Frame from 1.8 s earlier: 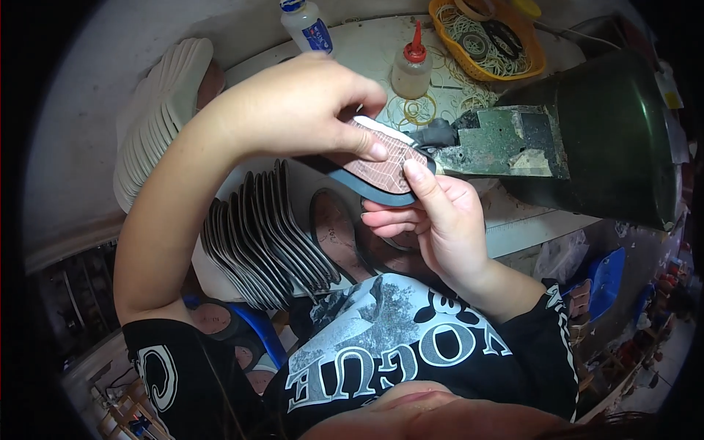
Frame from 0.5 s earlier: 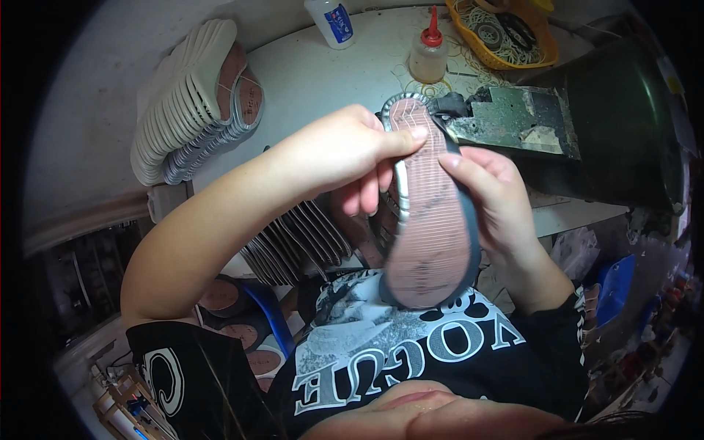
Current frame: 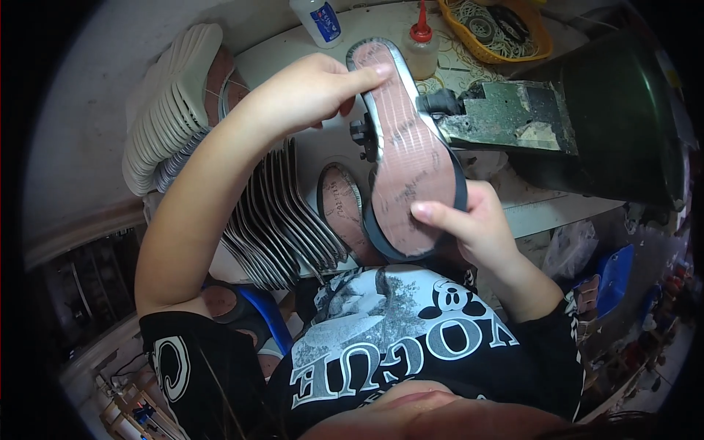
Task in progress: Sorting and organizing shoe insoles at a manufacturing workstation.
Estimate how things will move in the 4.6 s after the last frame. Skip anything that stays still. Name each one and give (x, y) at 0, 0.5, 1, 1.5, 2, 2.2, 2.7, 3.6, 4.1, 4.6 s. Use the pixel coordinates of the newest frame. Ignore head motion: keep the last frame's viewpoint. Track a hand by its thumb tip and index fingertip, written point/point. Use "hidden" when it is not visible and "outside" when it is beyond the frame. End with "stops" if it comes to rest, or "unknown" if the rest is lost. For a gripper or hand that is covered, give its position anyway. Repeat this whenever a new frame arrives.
pink insole with dark edging: (405, 154) (393, 138) (383, 132) (352, 147) (400, 191) (402, 186) (412, 154) (431, 153) (433, 178) (436, 205)
pink insole with dark edging: (345, 211) (345, 211) (345, 211) (345, 211) (345, 211) (345, 211) (345, 211) (354, 202) (352, 193) (357, 191)
pink insole with dark edging: (401, 236) (401, 236) (401, 236) (401, 236) (401, 236) (401, 236) (401, 236) (401, 236) (401, 236) (409, 265)
left hand: (399, 77)/(347, 110) (397, 134)/(367, 105) (386, 118)/(376, 82) (373, 130)/(331, 118) (408, 144)/(378, 187) (404, 157)/(367, 191) (398, 116)/(352, 146) (368, 243)/(377, 221) (392, 234)/(381, 220) (401, 223)/(381, 217)
right hand: (419, 210)/(406, 201) (392, 204)/(378, 206) (411, 156)/(383, 156) (422, 137)/(394, 150) (402, 217)/(400, 169) (412, 198)/(401, 175) (457, 206)/(444, 217) (435, 228)/(464, 166) (427, 215)/(440, 178) (453, 224)/(441, 201)

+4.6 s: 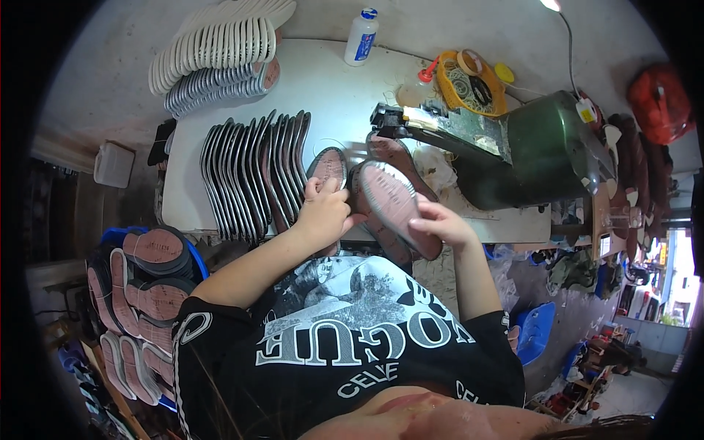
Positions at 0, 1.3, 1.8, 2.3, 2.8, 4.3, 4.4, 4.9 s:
pink insole with dark edging: (405, 167) (405, 167) (405, 167) (405, 167) (362, 164) hidden hidden hidden
stack of dark-edged insoles: (255, 176) (257, 174) (260, 174) (262, 168) (261, 172) (264, 236) (269, 229) (276, 232)
left hand: (359, 221)/(340, 215) (301, 182)/(295, 169) (328, 174)/(318, 170) (321, 174)/(315, 173) (324, 175)/(322, 147) (217, 224)/(201, 187) (240, 234)/(199, 196) (262, 241)/(229, 208)
right hand: (409, 223)/(399, 207) (321, 195)/(330, 152) (345, 175)/(348, 164) (356, 151)/(363, 133) (353, 190)/(362, 175) (320, 219)/(341, 163) (317, 218)/(313, 182) (317, 232)/(315, 199)

